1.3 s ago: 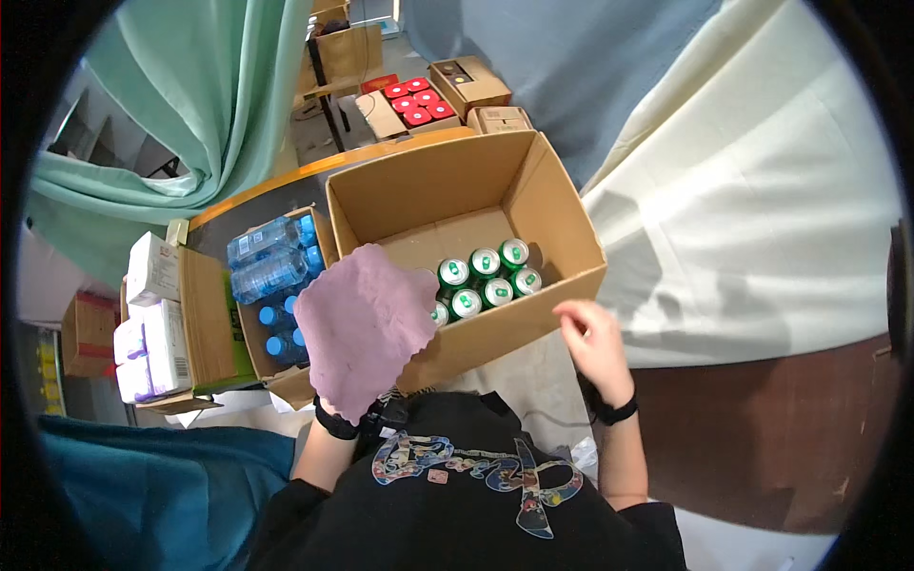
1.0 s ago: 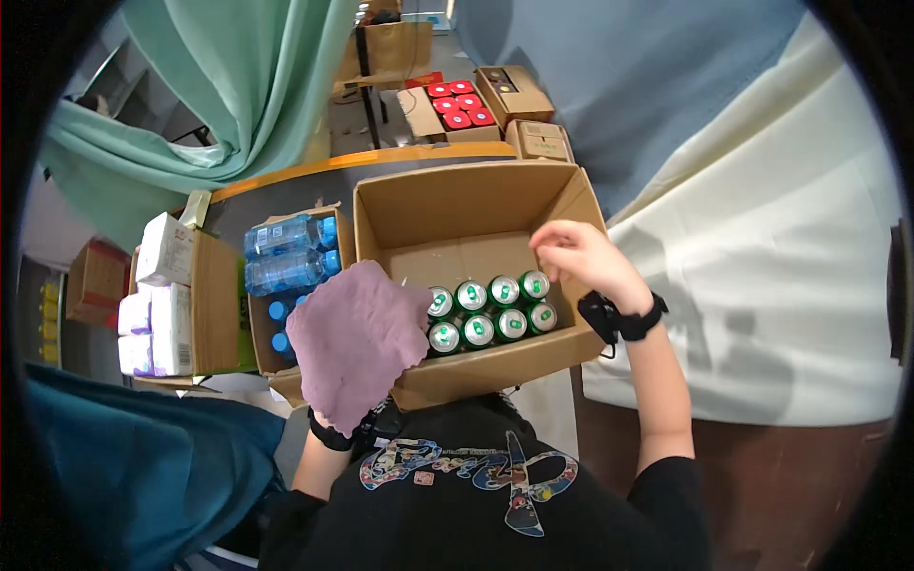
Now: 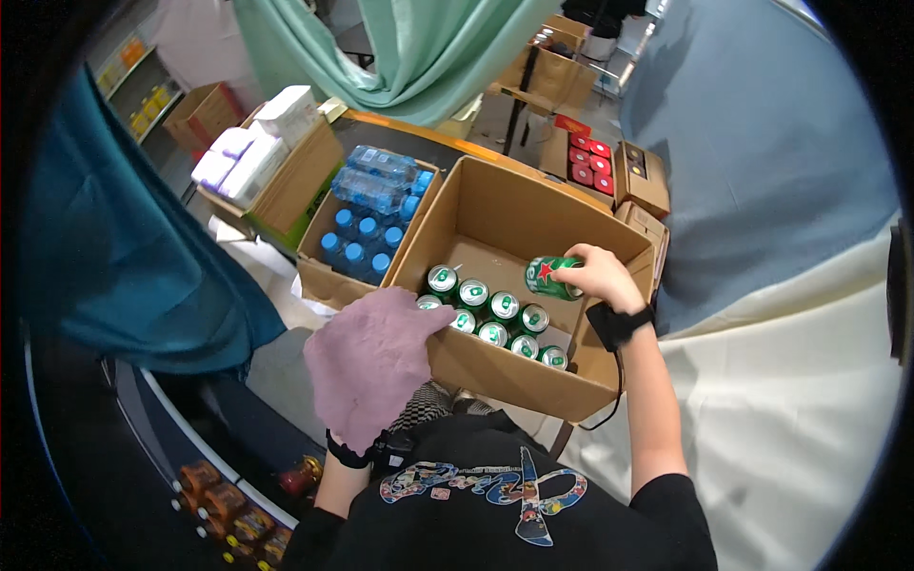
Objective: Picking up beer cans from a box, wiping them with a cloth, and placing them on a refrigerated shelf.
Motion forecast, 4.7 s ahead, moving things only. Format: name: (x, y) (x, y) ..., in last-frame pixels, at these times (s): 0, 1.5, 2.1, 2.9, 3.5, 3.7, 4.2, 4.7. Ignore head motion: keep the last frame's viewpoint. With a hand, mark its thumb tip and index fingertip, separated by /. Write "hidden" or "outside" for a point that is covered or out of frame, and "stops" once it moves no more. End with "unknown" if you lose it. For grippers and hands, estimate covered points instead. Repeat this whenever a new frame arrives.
purple cloth: (371, 360) (193, 470) (180, 459) (146, 415) (127, 418) (145, 432) (140, 386) (105, 365)
green Heineken beer can: (554, 277) (177, 449) (154, 438) (144, 395) (125, 399) (123, 405) (125, 389) (115, 361)
left hand: (395, 335)/(413, 317) (184, 447)/(183, 407) (159, 453)/(164, 428) (144, 371)/(128, 391) (119, 379)/(111, 393) (131, 420)/(132, 426) (159, 415)/(139, 405) (114, 366)/(109, 359)
right hand: (555, 275)/(570, 259) (220, 473)/(179, 435) (184, 447)/(154, 413) (168, 391)/(145, 367) (141, 400)/(127, 375) (133, 412)/(121, 382) (123, 381)/(129, 370) (112, 344)/(128, 349)

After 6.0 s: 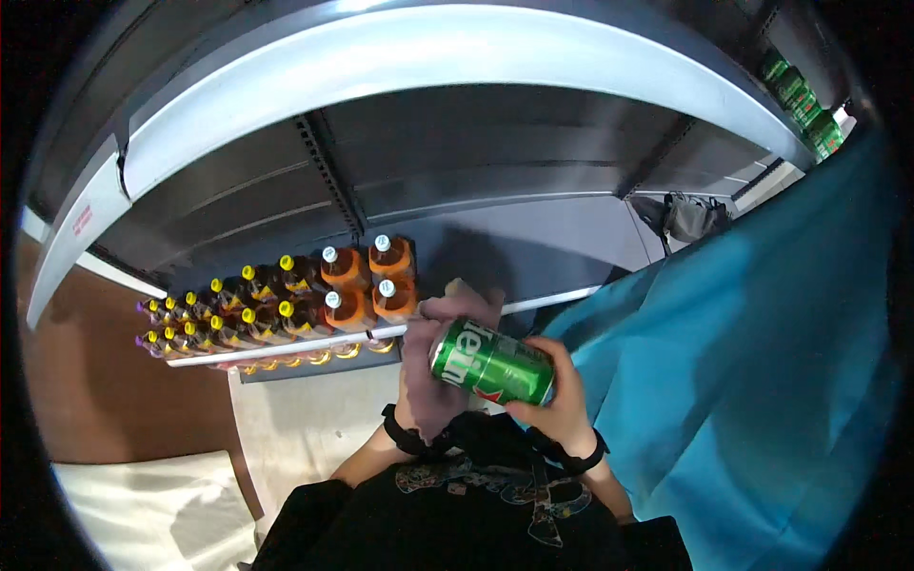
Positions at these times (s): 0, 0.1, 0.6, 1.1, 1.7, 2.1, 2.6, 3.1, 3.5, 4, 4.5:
purple cloth: (428, 357) (414, 329) (345, 314) (349, 341) (328, 367) (371, 426) (370, 438) (280, 454) (266, 525) outside outside
green Heineken beer can: (493, 364) (480, 341) (397, 291) (425, 288) (444, 286) (436, 292) (434, 297) hidden hidden hidden hidden
left hand: (486, 356)/(469, 329) (455, 337)/(450, 312) (379, 292)/(364, 271) (365, 300)/(359, 282) (295, 374)/(312, 348) (348, 403)/(360, 405) (348, 416)/(349, 420) (261, 460)/(274, 435) (250, 530)/(257, 513) outside/(297, 569) outside/(242, 570)
right hand: (503, 397)/(525, 345) (511, 350)/(508, 321) (437, 274)/(417, 298) (458, 263)/(455, 259) (446, 296)/(450, 268) (440, 303)/(438, 271) (440, 310)/(434, 273) (377, 350)/(383, 335) (318, 419)/(315, 401) (313, 461)/(307, 449) (253, 474)/(248, 466)

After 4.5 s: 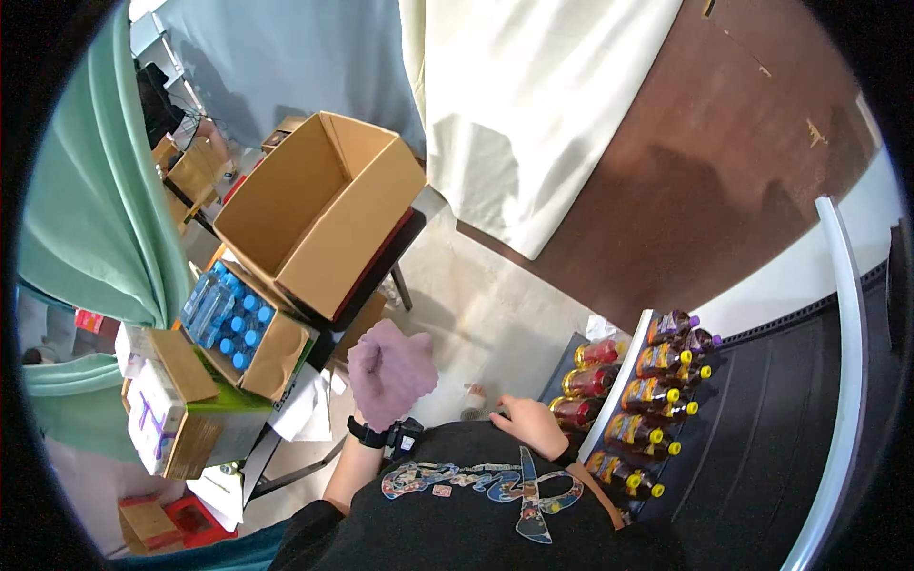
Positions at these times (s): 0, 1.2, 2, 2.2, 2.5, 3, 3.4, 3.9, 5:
purple cloth: (390, 371) (372, 255) (282, 272) (268, 264) (310, 284) (381, 319) (400, 380) (401, 465) (441, 533)
green Heineken beer can: hidden (343, 215) (343, 215) (354, 232) (354, 231) (348, 222) (313, 176) (391, 393) (383, 540)
left hand: (369, 340)/(398, 359) (349, 241)/(367, 234) (247, 278)/(261, 245) (234, 288)/(244, 249) (275, 304)/(279, 277) (344, 335)/(337, 314) (370, 400)/(358, 379) (384, 425)/(360, 432) (421, 535)/(412, 541)
right hand: (492, 417)/(503, 406) (452, 266)/(453, 259) (327, 207)/(326, 203) (368, 234)/(354, 228) (361, 239)/(359, 232) (351, 232)/(347, 223) (318, 180)/(306, 171) (408, 371)/(361, 380) (388, 532)/(361, 540)

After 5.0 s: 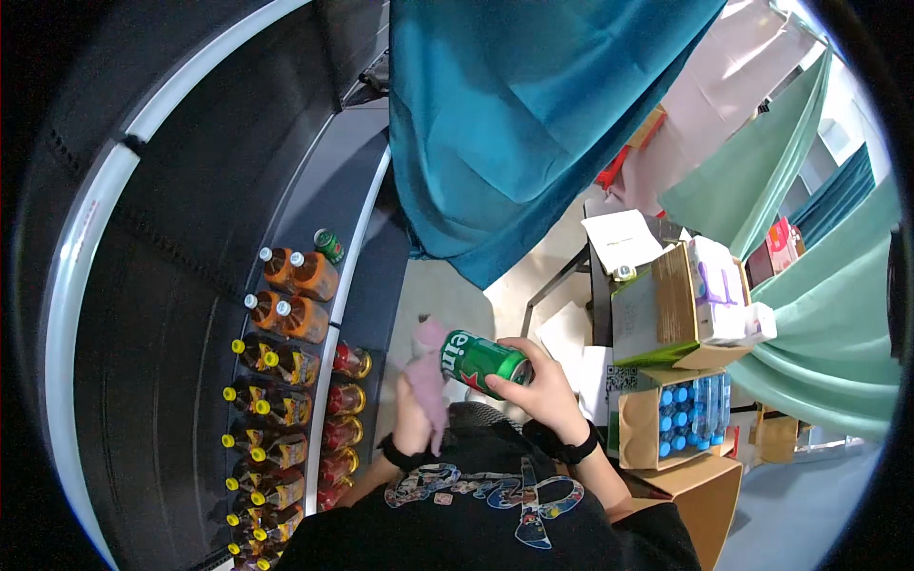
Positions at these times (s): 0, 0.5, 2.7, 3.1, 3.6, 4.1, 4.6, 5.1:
purple cloth: (427, 378) (502, 348) (346, 189) (353, 184) (368, 240) (359, 238) (372, 263) (351, 237)
green Heineken beer can: (486, 364) (528, 347) (373, 179) (376, 171) (371, 206) (348, 215) (376, 244) (313, 219)
left hand: (445, 369)/(449, 352) (503, 330)/(508, 329) (342, 166)/(362, 156) (363, 164)/(346, 168) (340, 223)/(345, 218) (322, 234)/(321, 211) (367, 247)/(358, 251) (334, 234)/(335, 229)
right hand: (487, 383)/(503, 343) (521, 362)/(536, 325) (393, 192)/(365, 164) (405, 181)/(357, 164) (401, 190)/(354, 182) (387, 211)/(329, 204) (363, 242)/(341, 257) (312, 207)/(288, 219)

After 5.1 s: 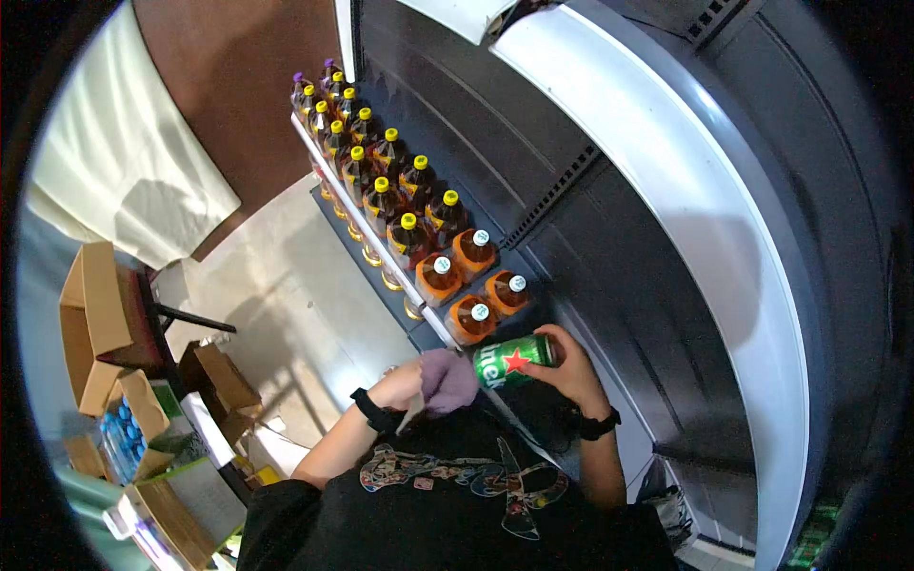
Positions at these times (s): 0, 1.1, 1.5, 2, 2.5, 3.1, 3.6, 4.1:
purple cloth: (444, 383) (405, 435) (376, 431) (307, 394) (248, 414) (182, 314) (121, 280) (81, 290)
green Heineken beer can: (514, 360) (520, 331) stops
left hand: (461, 369)/(471, 374) (386, 415)/(404, 404) (364, 405)/(390, 393) (296, 368)/(322, 359) (231, 393)/(248, 374) (174, 298)/(184, 281) (110, 281)/(118, 257) (71, 298)/(76, 279)
right hand: (521, 367)/(536, 333) (517, 342)/(520, 314) (521, 341)/(528, 306) (468, 339)/(464, 333) (342, 340)/(339, 340) (275, 253)/(273, 256) (252, 246)/(251, 249) (190, 206)/(190, 211)

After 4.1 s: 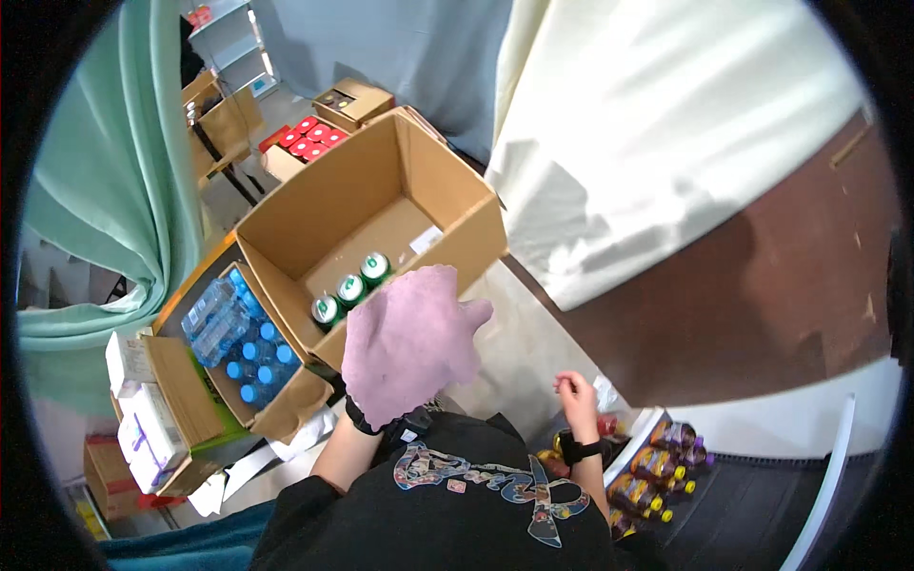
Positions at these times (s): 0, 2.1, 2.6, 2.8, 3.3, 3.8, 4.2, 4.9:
purple cloth: (411, 340) (400, 422) (408, 525) (427, 560) outside outside outside outside
green Heineken beer can: (376, 268) (422, 329) (410, 517) (430, 567) outside outside outside outside
left hand: (389, 297)/(432, 286) (385, 383)/(357, 383) (400, 502)/(374, 483) (402, 552)/(380, 527) outside outside outside outside
right hand: (564, 379)/(557, 377) (426, 271)/(399, 281) (441, 485)/(385, 472) (463, 524)/(405, 536) (387, 561)/(381, 558) outside outside outside

